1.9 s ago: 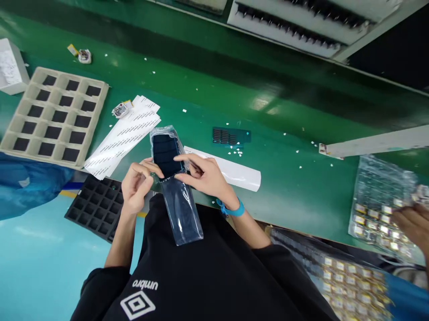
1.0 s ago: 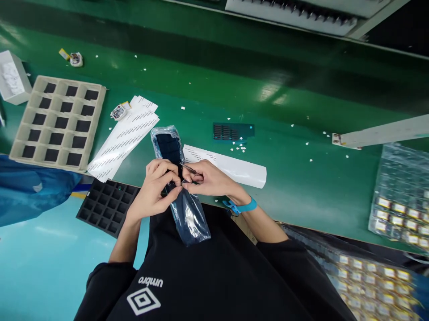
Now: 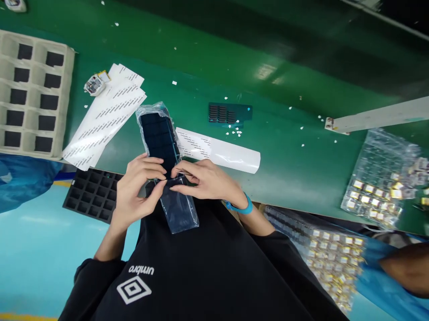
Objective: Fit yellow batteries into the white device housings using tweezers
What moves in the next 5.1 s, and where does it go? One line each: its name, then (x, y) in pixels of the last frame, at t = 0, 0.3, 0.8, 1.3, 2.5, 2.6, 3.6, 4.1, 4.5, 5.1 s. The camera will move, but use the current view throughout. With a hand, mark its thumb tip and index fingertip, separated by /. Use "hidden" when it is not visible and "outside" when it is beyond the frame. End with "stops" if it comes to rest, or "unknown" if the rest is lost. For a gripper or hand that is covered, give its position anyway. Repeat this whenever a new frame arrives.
stack of blue sheets with black pads: (166, 159) (169, 155) (172, 157) (171, 156) (173, 157) (172, 160) (173, 164) (177, 162) (178, 205) (171, 193)
clear plastic wrap: (179, 209) (183, 213) (184, 212) (183, 213) (181, 216) (183, 219) (178, 208) (185, 210) (167, 251) (164, 246)
metal tweezers: (186, 174) (184, 181) (193, 183) (193, 186) (195, 204) (194, 194) (179, 101) (183, 86) (239, 121) (237, 111)
left hand: (164, 180)/(164, 179) (173, 184)/(176, 188) (168, 187)/(168, 192) (169, 193)/(163, 193) (177, 206)/(176, 211) (175, 209)/(172, 215) (158, 106)/(159, 105) (160, 97)/(156, 98) unknown
right hand: (172, 188)/(176, 178) (181, 189)/(185, 186) (178, 197)/(182, 190) (178, 205)/(181, 194) (182, 217)/(188, 210) (185, 217)/(193, 214) (169, 110)/(174, 111) (174, 96)/(175, 101) (209, 112)/(203, 119) (188, 107)/(189, 105)

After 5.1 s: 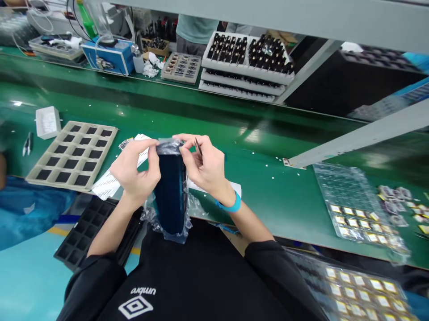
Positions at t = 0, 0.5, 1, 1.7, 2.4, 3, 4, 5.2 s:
stack of blue sheets with black pads: (172, 189) (173, 193) (175, 192) (177, 190) (174, 188) (173, 189) (179, 189) (184, 187)
clear plastic wrap: (166, 223) (174, 227) (175, 227) (169, 223) (166, 221) (163, 219) (169, 211) (174, 203)
metal tweezers: (198, 150) (183, 156) (183, 150) (197, 140) (186, 142) (195, 142) (204, 152) (215, 157)
left hand: (159, 146)/(164, 141) (171, 157)/(175, 152) (174, 150)/(176, 153) (179, 147)/(171, 149) (170, 147)/(168, 144) (161, 148)/(171, 145) (166, 171)/(173, 143) (188, 172)/(176, 147)
right hand: (179, 148)/(180, 148) (176, 158)/(177, 156) (180, 153)/(179, 154) (182, 141)/(186, 147) (182, 145)/(182, 150) (183, 143)/(187, 153) (187, 155)/(184, 157) (194, 164)/(193, 155)

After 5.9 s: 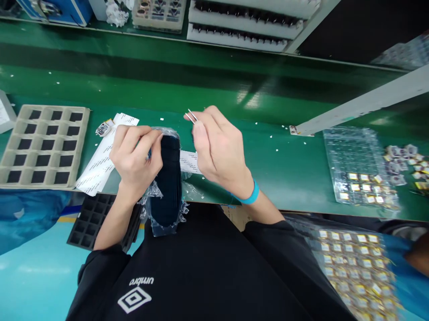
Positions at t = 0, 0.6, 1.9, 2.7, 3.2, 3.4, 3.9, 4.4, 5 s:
stack of blue sheets with black pads: (166, 183) (160, 183) (163, 180) (161, 181) (161, 182) (162, 182) (161, 185) (149, 186) (158, 183)
clear plastic wrap: (156, 210) (158, 221) (159, 218) (156, 219) (156, 220) (156, 219) (157, 221) (162, 207) (157, 222)
metal tweezers: (192, 117) (164, 138) (163, 133) (159, 127) (160, 126) (161, 126) (157, 129) (245, 79) (158, 124)
left hand: (159, 136)/(166, 134) (151, 135)/(155, 135) (155, 133)/(158, 136) (156, 132)/(158, 137) (156, 132)/(167, 133) (157, 132)/(165, 134) (156, 138)/(165, 140) (119, 149)/(126, 143) (141, 134)/(141, 141)
right hand: (192, 126)/(180, 128) (162, 137)/(166, 136) (162, 134)/(165, 138) (158, 122)/(165, 135) (156, 120)/(165, 134) (159, 121)/(165, 135) (156, 123)/(163, 137) (206, 84)/(199, 105) (143, 131)/(152, 141)

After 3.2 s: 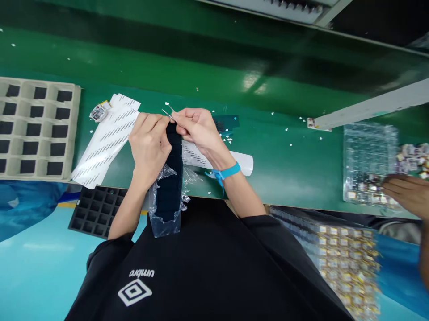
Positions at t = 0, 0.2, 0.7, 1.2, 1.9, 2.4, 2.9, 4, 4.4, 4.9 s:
stack of blue sheets with black pads: (168, 178) (168, 178) (167, 182) (154, 182) (165, 181) (173, 175) (161, 164) (168, 176) stops
clear plastic wrap: (164, 221) (164, 219) (164, 221) (169, 205) (166, 223) (171, 209) (168, 220) (177, 222) stops
metal tweezers: (168, 113) (169, 114) (164, 117) (300, 49) (166, 111) (185, 93) (187, 90) (184, 122) (186, 115) (197, 147)
left hand: (163, 121)/(175, 122) (163, 121)/(172, 123) (162, 128)/(172, 131) (119, 140)/(126, 134) (146, 124)/(146, 132) (137, 106)/(140, 120) (115, 108)/(135, 122) (135, 128)/(147, 120) (126, 129)/(141, 120) (132, 119)/(139, 136)
right hand: (164, 107)/(173, 123) (167, 107)/(172, 124) (164, 110)/(171, 127) (240, 57)/(222, 87) (148, 120)/(158, 132) (160, 83)/(169, 112) (164, 68)/(171, 102) (162, 119)/(173, 133) (169, 107)/(171, 128) unknown

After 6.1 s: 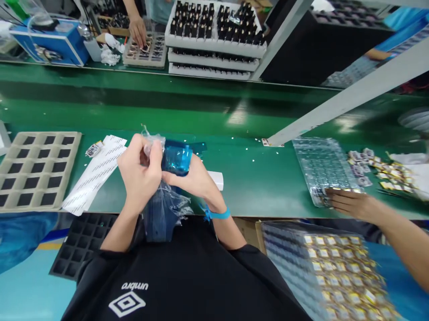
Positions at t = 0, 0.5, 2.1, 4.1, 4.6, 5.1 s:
stack of blue sheets with black pads: (175, 165) (181, 169) hidden hidden outside outside
clear plastic wrap: (161, 198) (146, 185) hidden hidden hidden hidden
stack of white printed adhesive sheets: (95, 176) (95, 176) (95, 176) (95, 176) (95, 176) (104, 170)
left hand: (161, 144)/(151, 159) (114, 153)/(116, 169) unknown
right hand: (160, 175)/(165, 157) (181, 164)/(181, 157) unknown

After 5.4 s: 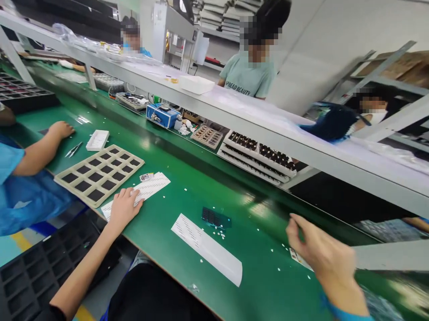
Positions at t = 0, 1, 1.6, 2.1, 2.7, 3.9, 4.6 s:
metal tweezers: hidden (267, 246) (244, 243) (225, 258) (208, 256) (220, 255) (241, 244)
white device housing with yellow battery: (146, 177) (183, 178) (199, 216) (197, 222) (197, 221) (201, 227) (197, 228)
stack of white printed adhesive sheets: (138, 193) (159, 190) stops
left hand: (142, 199)/(139, 194) (190, 177)/(186, 177) (204, 219)/(207, 214) (201, 222)/(206, 220) (197, 222)/(205, 219) (203, 227)/(209, 226) (208, 228)/(206, 230)
right hand: (293, 222)/(287, 218) (269, 236)/(266, 239) (241, 235)/(223, 239) (219, 231)/(213, 234) (204, 233)/(203, 215) (221, 228)/(214, 225) (234, 240)/(230, 239)

